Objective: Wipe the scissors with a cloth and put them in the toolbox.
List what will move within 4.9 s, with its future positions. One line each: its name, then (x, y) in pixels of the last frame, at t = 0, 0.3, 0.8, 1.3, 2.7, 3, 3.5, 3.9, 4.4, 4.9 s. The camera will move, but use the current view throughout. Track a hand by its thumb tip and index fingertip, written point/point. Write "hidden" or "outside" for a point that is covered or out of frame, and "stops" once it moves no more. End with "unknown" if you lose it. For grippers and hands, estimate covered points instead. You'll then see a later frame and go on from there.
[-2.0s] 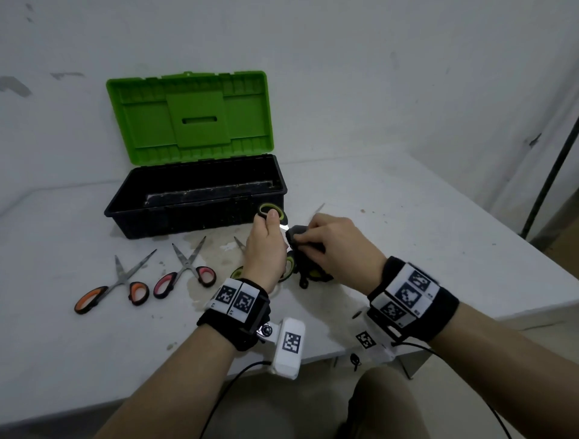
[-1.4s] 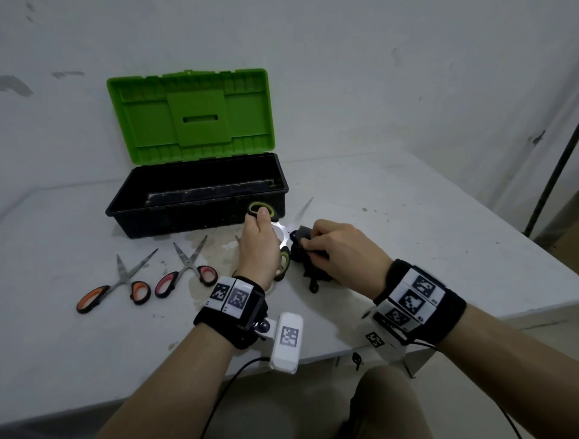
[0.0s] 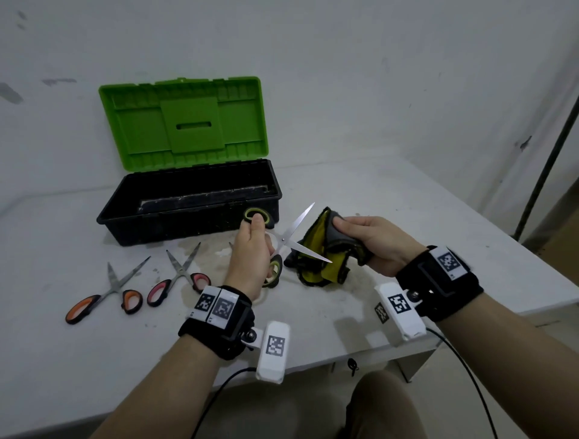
green-handled scissors: (281, 240) (295, 243) (252, 222) (270, 226) (283, 214) (289, 204) (260, 178) (235, 179) hidden hidden
grey and yellow cloth: (325, 249) (323, 259) (334, 244) (319, 257) (313, 263) stops
left hand: (256, 214)/(269, 232) (277, 212)/(287, 230) (221, 205)/(237, 216) (242, 211)/(248, 215) (271, 229)/(276, 232) (277, 222)/(280, 228) (207, 203)/(201, 197) (160, 214)/(163, 212) stops
right hand: (333, 222)/(322, 230) (311, 230)/(308, 238) (347, 204)/(346, 215) (320, 235)/(323, 227) (291, 216)/(306, 211) (282, 223)/(297, 226) (260, 195)/(279, 202) (233, 182)/(253, 180) (246, 192)/(251, 187) (247, 193)/(253, 187)

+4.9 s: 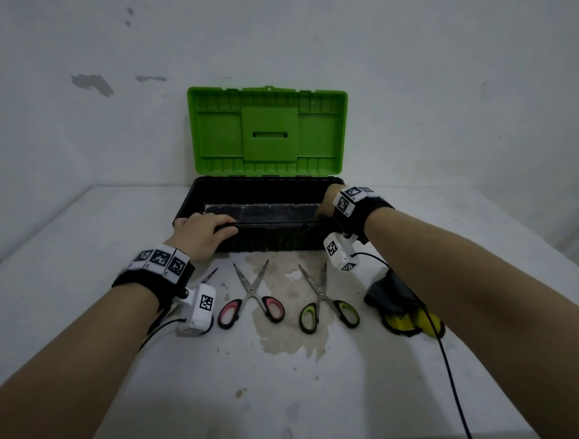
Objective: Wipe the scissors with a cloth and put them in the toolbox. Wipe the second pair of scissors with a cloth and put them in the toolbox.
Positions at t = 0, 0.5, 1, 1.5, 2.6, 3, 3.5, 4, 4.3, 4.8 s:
green-handled scissors: (323, 298) (323, 298) (315, 289) (317, 273) (340, 278) (346, 277) (358, 281) stops
grey and yellow cloth: (403, 308) (403, 308) (404, 306) (414, 306) (409, 307) (410, 307) (408, 307) (406, 303) (406, 306) (424, 311)
left hand: (235, 224)/(236, 221) (307, 259)/(300, 262) (327, 321)/(309, 325) (319, 289)/(321, 281) (371, 302)/(349, 305) (374, 299)/(353, 302) (388, 309)/(367, 305) (390, 306)/(374, 305) (391, 312)/(378, 304) (388, 309)/(361, 308)
right hand: (324, 215)/(329, 208) (365, 238)/(360, 235) (406, 308)/(423, 278) (425, 266)/(432, 276) (411, 288)/(398, 279) (434, 281)/(397, 275) (395, 289)/(384, 286) (400, 286)/(381, 284) (391, 291)/(382, 294) (426, 280)/(414, 285)

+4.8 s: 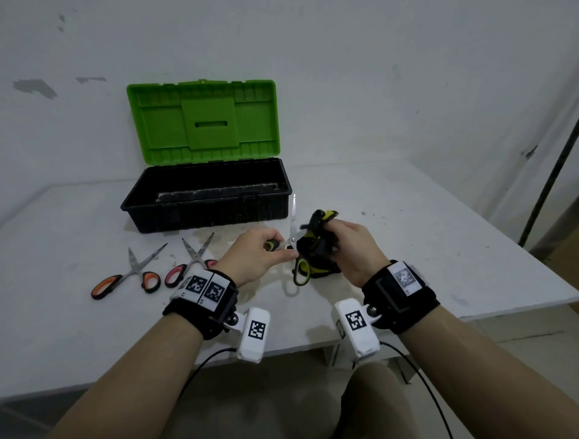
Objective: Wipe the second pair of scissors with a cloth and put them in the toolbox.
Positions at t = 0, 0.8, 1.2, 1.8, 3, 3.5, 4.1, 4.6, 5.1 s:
green-handled scissors: (292, 243) (286, 239) (289, 241) (294, 240) (300, 244) (302, 241) stops
grey and yellow cloth: (318, 244) (327, 244) (323, 259) (319, 255) (328, 244) (318, 252) (320, 251) (328, 244) (326, 248)
left hand: (298, 251)/(279, 254) (292, 246)/(275, 252) (295, 248)/(278, 253) (301, 249)/(284, 253) (306, 251)/(291, 256) (310, 249)/(297, 253) (307, 244)/(295, 249) (313, 247)/(300, 252) (310, 246)/(295, 252)
right hand: (325, 224)/(315, 228) (345, 241)/(345, 232) (335, 240)/(326, 249) (321, 232)/(305, 234) (332, 209)/(327, 221) (311, 231)/(305, 235) (314, 220)/(303, 231) (326, 212)/(323, 220) (322, 220)/(318, 228)

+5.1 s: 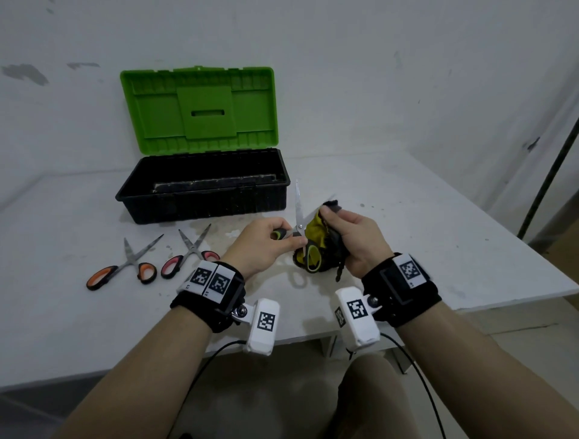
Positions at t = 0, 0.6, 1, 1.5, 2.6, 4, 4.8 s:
green-handled scissors: (299, 230) (306, 227) (296, 233) (304, 229) (280, 222) (291, 230) (279, 226)
grey and yellow cloth: (324, 240) (321, 243) (337, 236) (318, 251) (305, 259) (315, 244) (318, 244)
left hand: (307, 237)/(292, 243) (314, 237)/(301, 242) (302, 240)/(288, 247) (309, 240)/(298, 243) (250, 197)/(260, 210) (269, 200)/(276, 213) (257, 200)/(258, 196)
right hand: (320, 211)/(315, 219) (312, 214)/(308, 222) (343, 204)/(338, 212) (302, 223)/(302, 231) (306, 238)/(303, 240) (312, 212)/(312, 217) (320, 214)/(315, 207)

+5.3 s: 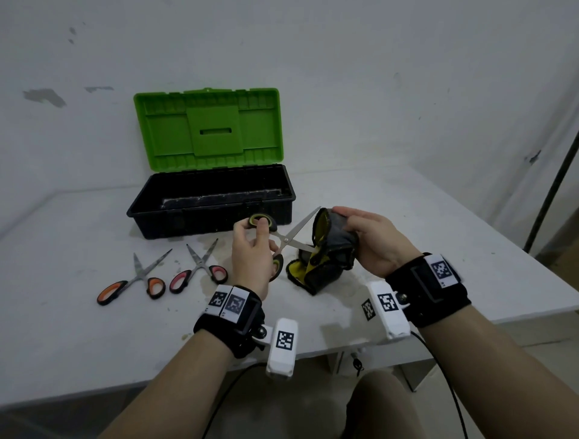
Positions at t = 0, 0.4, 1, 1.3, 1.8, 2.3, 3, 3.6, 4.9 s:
green-handled scissors: (284, 241) (282, 241) (287, 238) (283, 238) (289, 240) (294, 242) stops
grey and yellow cloth: (327, 250) (334, 231) (307, 257) (303, 253) (309, 259) (317, 256) (321, 256) (313, 259) (316, 261)
left hand: (261, 217)/(260, 219) (255, 219)/(253, 223) (260, 216)/(258, 221) (263, 215)/(258, 219) (268, 218)/(264, 220) (269, 220)/(266, 223) (271, 220)/(267, 221) (276, 224)/(276, 229) (282, 224)/(282, 228)
right hand: (342, 228)/(331, 211) (353, 197)/(355, 190) (304, 232)/(302, 228) (296, 245)/(297, 227) (306, 233)/(308, 230) (316, 241)/(312, 222) (324, 226)/(320, 219) (313, 246)/(307, 238) (317, 245)/(309, 241)

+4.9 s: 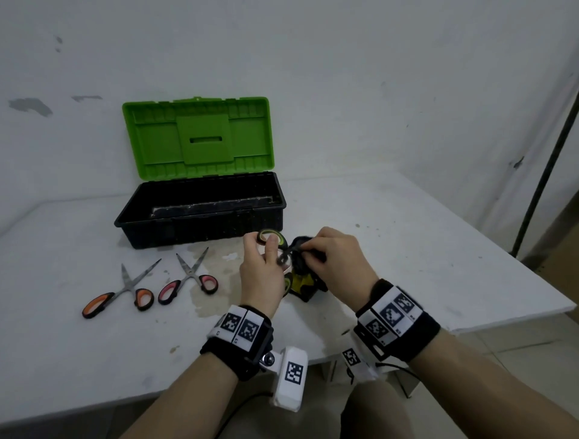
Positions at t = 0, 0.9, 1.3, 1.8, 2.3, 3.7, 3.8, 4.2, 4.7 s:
green-handled scissors: (284, 254) (285, 258) (282, 259) (284, 259) (271, 253) (275, 251) (276, 253) (284, 260) (291, 267)
grey and yellow cloth: (306, 269) (309, 275) (308, 276) (297, 278) (312, 277) (303, 270) (303, 271) (312, 258) (310, 269)
left hand: (271, 232)/(271, 237) (271, 236)/(275, 241) (268, 237)/(271, 243) (259, 236)/(261, 242) (243, 235)/(242, 238) (283, 259)/(280, 261) (286, 262)/(281, 263) (294, 276)/(286, 273) (295, 283)/(281, 281)
right hand: (307, 253)/(299, 249) (304, 256)/(299, 253) (301, 258)/(299, 255) (295, 277)/(291, 276) (322, 258)/(318, 257) (305, 246)/(306, 254) (303, 246)/(305, 254) (313, 231)/(314, 243) (293, 247)/(296, 260)

